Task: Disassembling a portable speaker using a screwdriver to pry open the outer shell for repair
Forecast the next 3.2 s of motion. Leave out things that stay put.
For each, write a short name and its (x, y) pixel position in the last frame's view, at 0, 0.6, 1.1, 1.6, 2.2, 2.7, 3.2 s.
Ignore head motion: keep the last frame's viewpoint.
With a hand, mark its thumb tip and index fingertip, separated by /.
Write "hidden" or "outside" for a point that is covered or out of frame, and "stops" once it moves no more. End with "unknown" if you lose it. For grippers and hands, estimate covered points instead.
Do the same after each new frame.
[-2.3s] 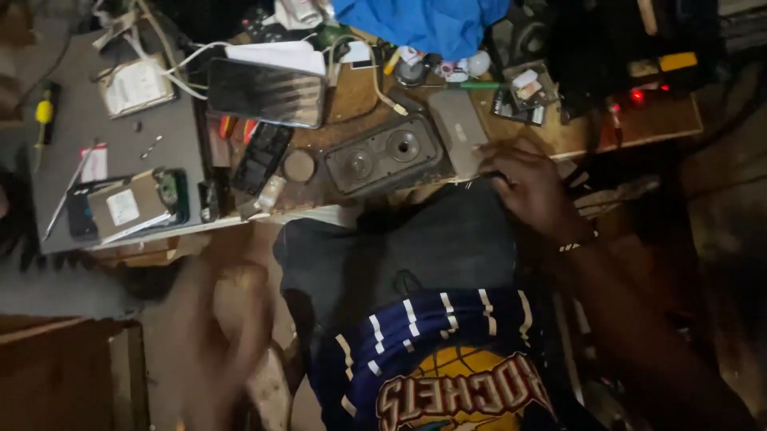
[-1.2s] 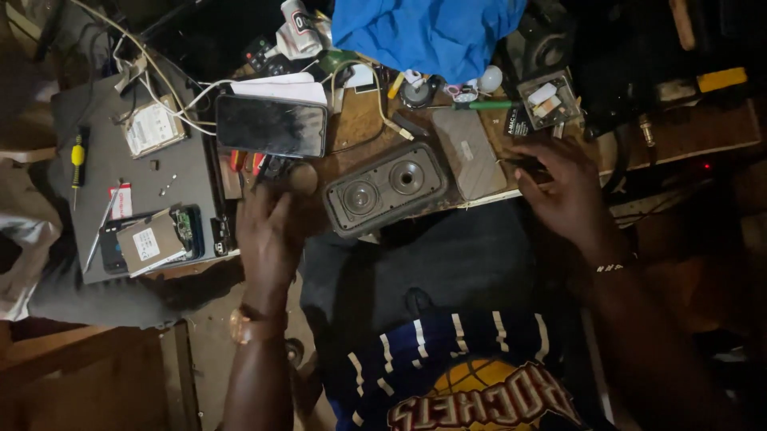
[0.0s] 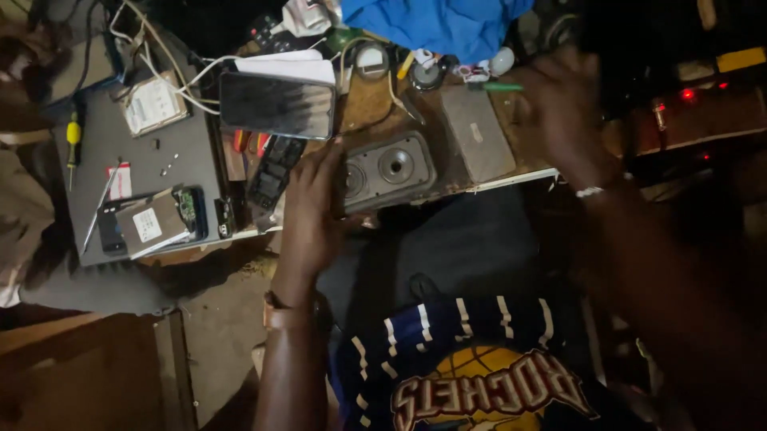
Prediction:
green-handled screwdriver: (499, 87) (440, 191) (419, 191) (418, 174) (408, 171) hidden hidden
left hand: (372, 219)/(343, 144) (353, 214)/(327, 154) (350, 217)/(326, 145) (352, 218)/(330, 141) (399, 204)/(379, 124) (396, 190)/(382, 125) (399, 194)/(386, 124)
right hand: (527, 106)/(500, 82) (439, 196)/(444, 184) (402, 202)/(406, 191) (399, 186)/(407, 177) (405, 179)/(401, 174) (394, 162)/(387, 173) (390, 169)/(390, 167)

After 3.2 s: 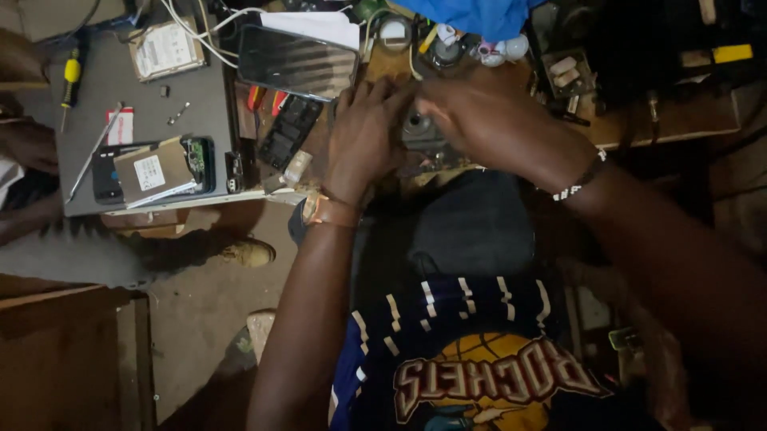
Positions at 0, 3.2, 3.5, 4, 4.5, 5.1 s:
green-handled screwdriver: hidden (444, 111) (443, 109) (443, 105) (454, 100) (469, 93)
right hand: (430, 113)/(427, 115) (452, 119)/(431, 102) (437, 105)/(445, 106) (452, 121)/(424, 98) (436, 101)/(442, 101) (453, 101)/(443, 79)

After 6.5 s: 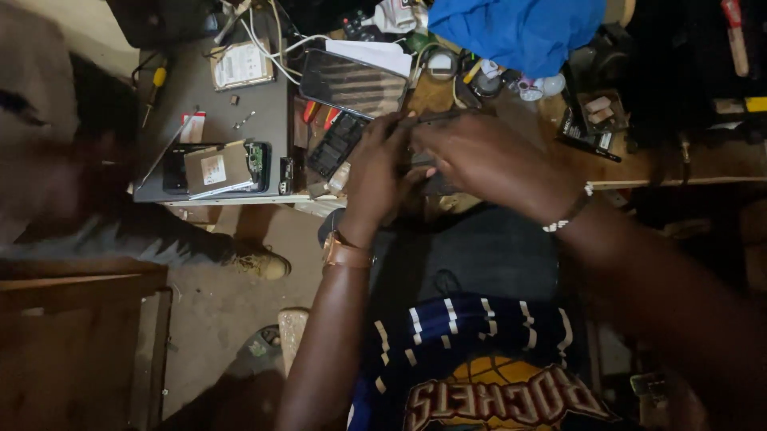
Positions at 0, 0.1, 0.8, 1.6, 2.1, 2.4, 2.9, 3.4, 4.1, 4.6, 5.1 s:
right hand: (434, 166)/(422, 146) (429, 164)/(411, 141) (434, 148)/(415, 146) (435, 155)/(430, 139) (419, 143)/(426, 133) (428, 153)/(425, 138) (431, 143)/(429, 143) (437, 152)/(424, 145) (444, 159)/(428, 147) (424, 145)/(419, 127) (444, 140)/(427, 128)

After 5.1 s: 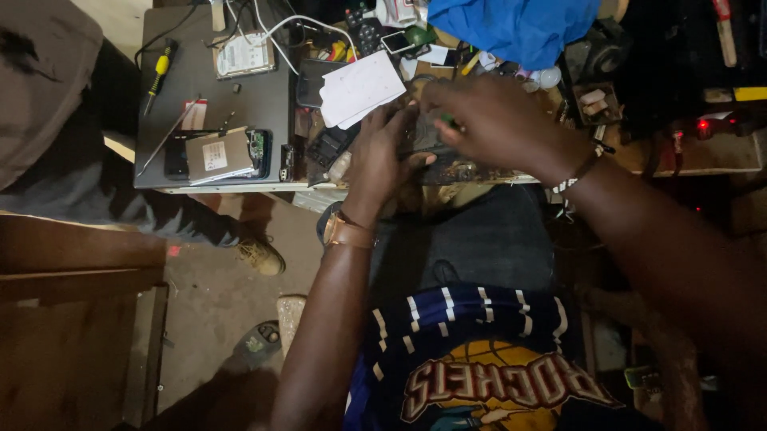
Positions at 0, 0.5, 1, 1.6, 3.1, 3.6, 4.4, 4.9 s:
green-handled screwdriver: (447, 121) (462, 101) (430, 135) (401, 169) stops
left hand: (436, 155)/(414, 103) (439, 157)/(414, 104) (434, 174)/(402, 116) (421, 183)/(400, 118) (412, 184)/(404, 128) (410, 186)/(402, 127) (415, 186)/(402, 129) (418, 187)/(401, 136)
right hand: (442, 124)/(426, 112) (450, 111)/(439, 90) (416, 136)/(405, 120) (396, 171)/(389, 148) (391, 169)/(388, 154) (394, 170)/(377, 144) (395, 176)/(386, 157) (397, 164)/(378, 152)

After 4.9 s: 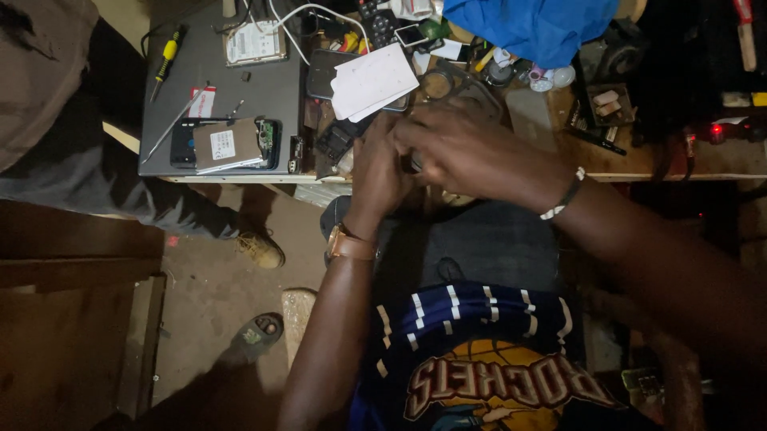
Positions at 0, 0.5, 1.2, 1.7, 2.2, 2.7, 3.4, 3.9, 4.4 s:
grey portable speaker: (447, 125) (448, 125) (447, 126) (425, 144) (432, 142) (432, 144) (453, 134) (457, 141) (471, 144)
green-handled screwdriver: (415, 159) (426, 156) hidden hidden (443, 146) hidden hidden (458, 123) (450, 128)
left hand: (429, 183)/(414, 131) (431, 178)/(416, 122) (428, 182)/(417, 122) (425, 177)/(416, 131) (436, 169)/(419, 117) (439, 184)/(414, 124) (448, 185)/(424, 128) (471, 190)/(427, 125) (485, 189)/(422, 132)
right hand: (414, 158)/(394, 145) (415, 167)/(402, 151) (415, 163)/(401, 142) (414, 163)/(390, 139) (438, 162)/(418, 140) (416, 156)/(415, 141) (425, 151)/(417, 130) (451, 144)/(437, 114) (445, 139)/(437, 102)

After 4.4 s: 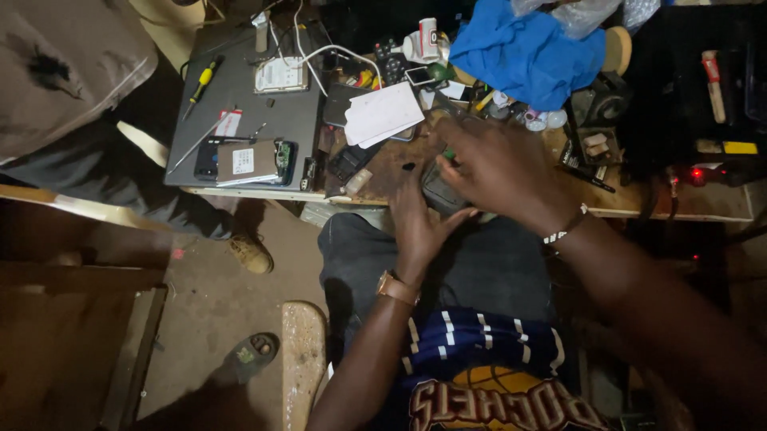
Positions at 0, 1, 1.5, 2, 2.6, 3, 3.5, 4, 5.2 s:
green-handled screwdriver: (447, 153) (429, 184) (428, 182) (427, 181) hidden hidden hidden hidden (439, 163)
left hand: (479, 212)/(423, 157) (460, 217)/(426, 176) (461, 215)/(425, 168) (462, 216)/(424, 165) (463, 216)/(425, 167) (463, 215)/(422, 163) (465, 214)/(424, 157) (464, 219)/(430, 165) (460, 216)/(427, 167)
right hand: (442, 162)/(436, 130) (421, 185)/(398, 169) (420, 181)/(397, 150) (415, 180)/(402, 156) (421, 174)/(405, 153) (422, 180)/(399, 151) (422, 177)/(413, 163) (417, 171)/(414, 161) (426, 167)/(413, 137)

